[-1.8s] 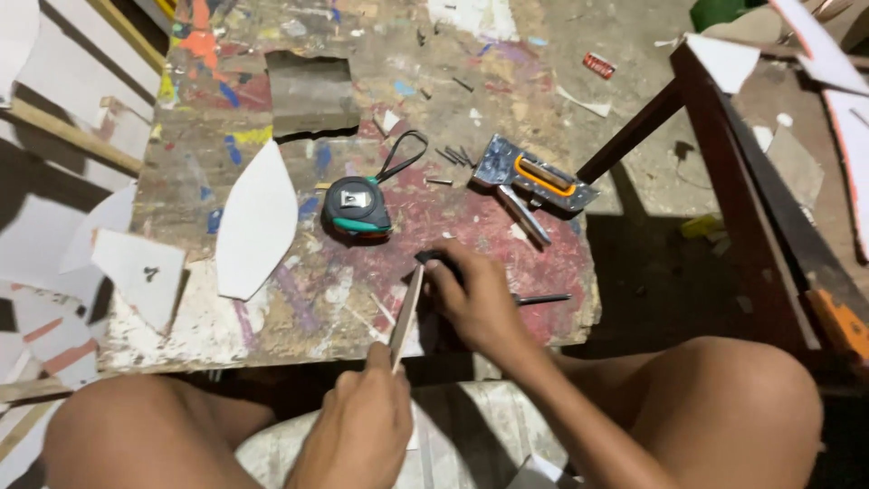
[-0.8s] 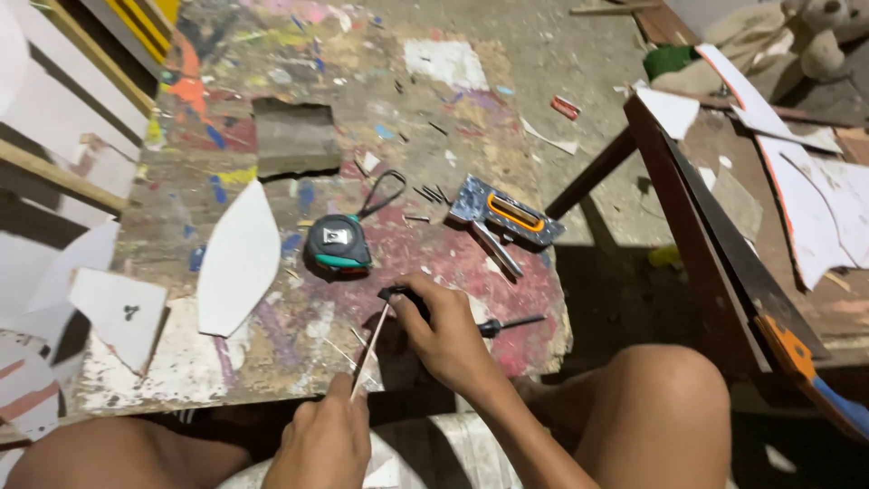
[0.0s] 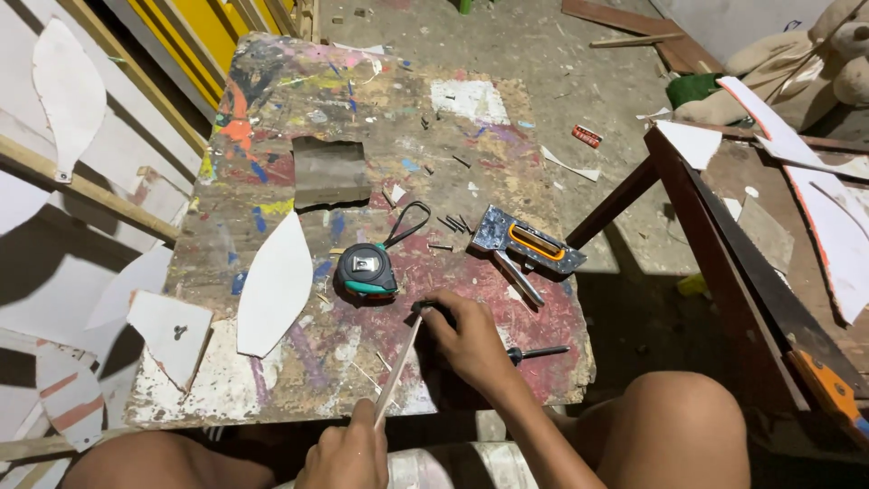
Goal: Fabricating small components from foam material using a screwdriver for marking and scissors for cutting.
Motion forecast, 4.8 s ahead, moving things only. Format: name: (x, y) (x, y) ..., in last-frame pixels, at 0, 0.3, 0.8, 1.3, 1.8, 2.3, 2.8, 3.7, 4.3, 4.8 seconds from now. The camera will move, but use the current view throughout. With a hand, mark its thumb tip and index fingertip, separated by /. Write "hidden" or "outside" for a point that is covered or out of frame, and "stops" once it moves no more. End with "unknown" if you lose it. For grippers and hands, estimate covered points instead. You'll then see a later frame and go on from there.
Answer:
white leaf-shaped foam piece: (398, 368) (390, 382) (391, 378) (399, 371) (383, 377) (374, 379) (377, 378) (409, 371) stops
small folded dark sandpaper: (425, 308) (414, 330) (415, 320) (426, 307) (420, 315) (416, 313) (424, 307) (445, 314) stops
left hand: (385, 429)/(369, 423) (382, 427)/(367, 426) (380, 427)/(366, 429) (380, 431)/(367, 432) (374, 423)/(369, 414) (370, 416)/(366, 427) (374, 419)/(371, 406) (381, 420)/(388, 377) (371, 412)/(382, 375) (369, 413)/(381, 378)
right hand: (424, 308)/(412, 313) (410, 328)/(402, 335) (414, 320)/(405, 324) (427, 307)/(416, 312) (418, 318)/(408, 321) (415, 317)/(400, 306) (427, 318)/(415, 308) (446, 319)/(441, 325) (454, 331)/(450, 336) (453, 331)/(442, 332)

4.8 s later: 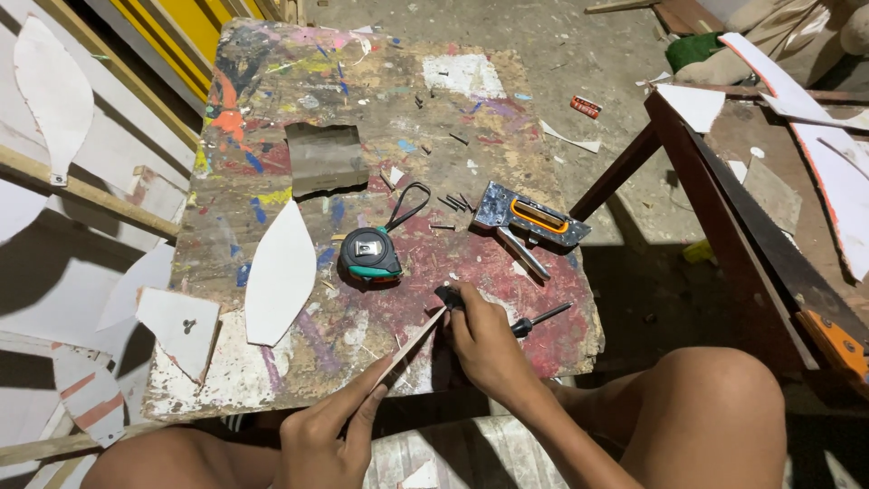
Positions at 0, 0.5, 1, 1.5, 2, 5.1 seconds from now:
white leaf-shaped foam piece: (410, 349) (408, 350) (409, 349) (409, 349) (421, 352) (405, 375)
small folded dark sandpaper: (448, 296) (447, 297) (448, 299) (445, 303) (444, 311) (430, 311)
left hand: (377, 393)/(386, 358) (376, 393)/(386, 356) (376, 391)/(385, 356) (380, 390)/(388, 360) (390, 397)/(403, 368) (399, 411)/(390, 391)
right hand: (457, 309)/(445, 310) (455, 311)/(443, 306) (451, 312)/(441, 300) (444, 318)/(434, 301) (449, 331)/(436, 308) (441, 336)/(425, 302)

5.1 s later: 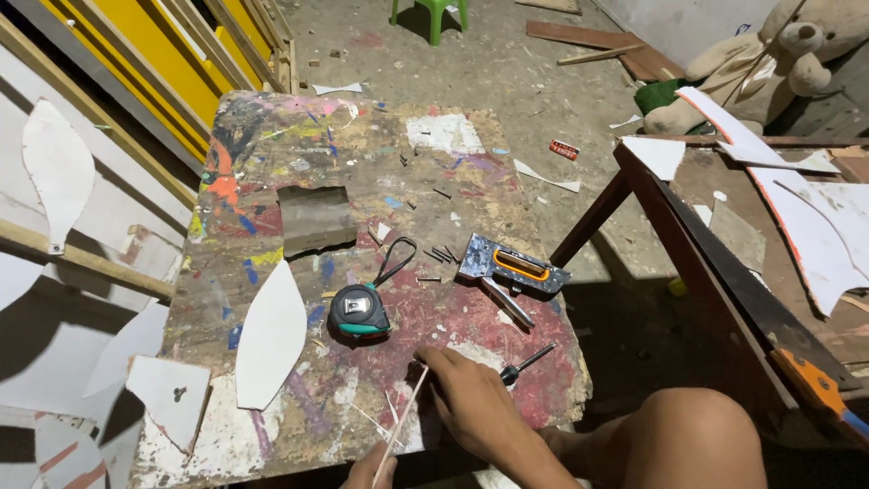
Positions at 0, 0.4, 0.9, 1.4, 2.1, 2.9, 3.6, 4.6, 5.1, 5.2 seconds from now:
white leaf-shaped foam piece: (401, 424) (406, 412) (405, 417) (391, 423) (397, 411) (403, 412) (390, 421) (403, 424) (421, 431) (422, 430)
small folded dark sandpaper: (422, 361) (393, 435) (416, 385) (418, 372) (420, 356) (427, 355) (434, 353) hidden hidden hidden
left hand: (395, 463)/(385, 442) (383, 463)/(401, 443) (400, 465)/(394, 440) (381, 457)/(385, 442) (379, 452)/(385, 443) (385, 453)/(398, 434) (386, 475)/(380, 409) (390, 457)/(386, 421) (402, 482)/(412, 425) outside/(415, 428)
right hand: (433, 386)/(417, 352) (414, 455)/(389, 409) (448, 409)/(413, 371) (424, 399)/(397, 370) (441, 375)/(421, 341) (422, 402)/(403, 374) (441, 374)/(429, 342) (391, 483)/(375, 440) (457, 407)/(463, 416) (451, 442)/(425, 426)

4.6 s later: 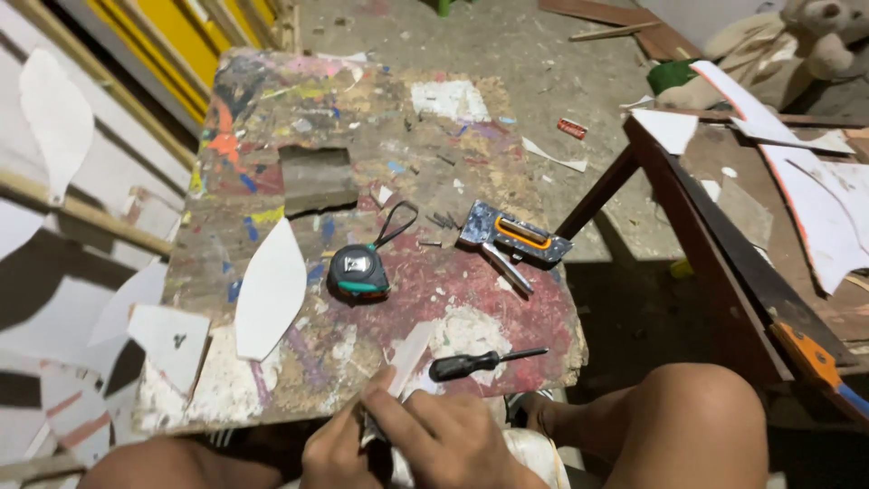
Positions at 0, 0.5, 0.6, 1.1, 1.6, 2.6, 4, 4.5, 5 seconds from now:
white leaf-shaped foam piece: (401, 376) (419, 386) (420, 385) (386, 383) (363, 372) (397, 394) (415, 393) (392, 407) (389, 398)
small folded dark sandpaper: hidden hidden hidden (449, 350) (450, 369) (408, 342) hidden (410, 327) (403, 360)
left hand: (387, 406)/(384, 373) (398, 434)/(410, 379) (395, 451)/(413, 382) (382, 408)/(368, 336) (384, 402)/(353, 367) (437, 450)/(445, 443) (463, 439)/(461, 433) (400, 412)/(401, 373) (401, 405)/(395, 413)
right hand: (387, 429)/(373, 389) (455, 364)/(461, 373) (448, 398)/(423, 381) (460, 368)/(445, 338) (456, 372)/(444, 368) (430, 369)/(407, 334) (443, 317)/(428, 294) (457, 364)/(410, 323) (421, 391)/(406, 363)

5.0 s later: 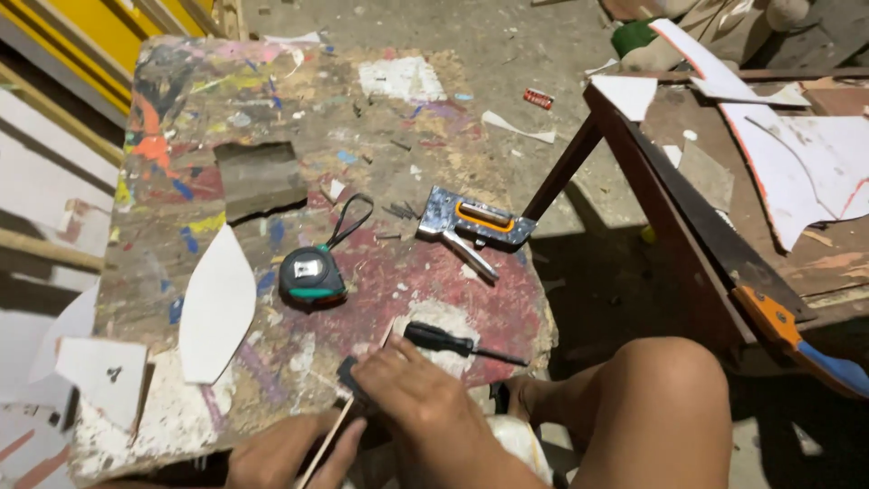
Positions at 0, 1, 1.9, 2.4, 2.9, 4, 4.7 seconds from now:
white leaf-shaped foam piece: (342, 414) (230, 327) (222, 313) (193, 329) (246, 351) stops
small folded dark sandpaper: (350, 375) (327, 407) (325, 432) (324, 443) (354, 449) (393, 394) (303, 209)
black-handled screwdriver: (464, 346) (464, 346) (464, 346) (464, 346) (464, 346) (464, 346) (428, 302)
angular white foam scrap with screws: (105, 378) (105, 378) (105, 378) (105, 378) (105, 378) (269, 382) (363, 384)
left hand: (355, 420)/(350, 428) (243, 325)/(216, 303) (266, 335)/(201, 356) (134, 390)/(85, 367) (234, 390)/(240, 333) (270, 353)/(258, 352) (360, 339)/(339, 342)
right hand: (371, 406)/(354, 377) (332, 407)/(323, 362) (353, 383)/(330, 365) (344, 457)/(336, 449) (372, 453)/(363, 446) (399, 380)/(417, 382) (426, 317)/(434, 289)

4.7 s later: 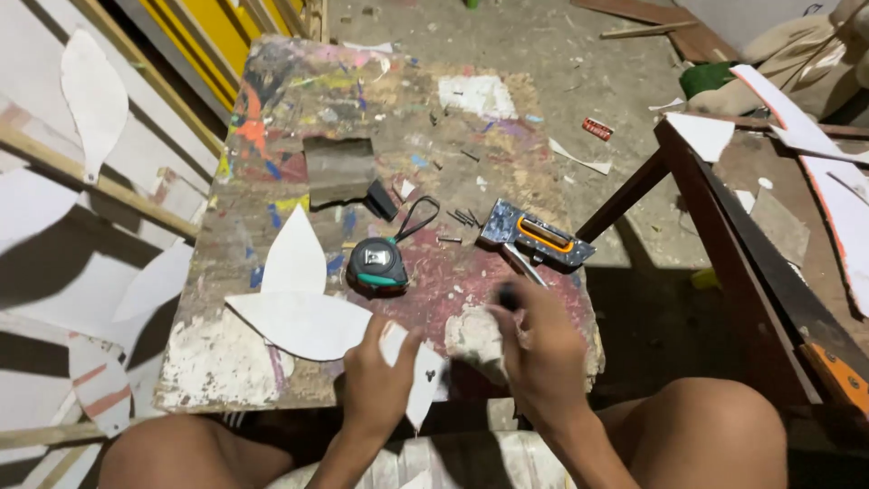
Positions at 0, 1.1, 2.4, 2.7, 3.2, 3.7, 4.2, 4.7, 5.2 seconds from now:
black-handled screwdriver: (508, 299) (495, 349) (496, 358) (497, 355) (496, 359) (499, 365) (495, 361) (502, 352) (523, 338)
angular white foam scrap with screws: (415, 372) (416, 368) (416, 369) (415, 370) (416, 370) (415, 369) (416, 369) (412, 370) (433, 357)
left hand: (417, 330)/(395, 330) (415, 325)/(389, 310) (417, 322)/(394, 323) (417, 322)/(391, 314) (415, 325)/(383, 306) (415, 324)/(386, 307) (411, 328)/(381, 306) (407, 324)/(410, 327) (428, 344)/(426, 317)
right hand: (490, 317)/(501, 292) (534, 342)/(540, 325) (544, 367)/(527, 347) (543, 348)/(537, 318) (538, 363)/(535, 339) (545, 358)/(542, 333) (538, 367)/(537, 352) (548, 355)/(542, 330) (581, 341)/(579, 311)

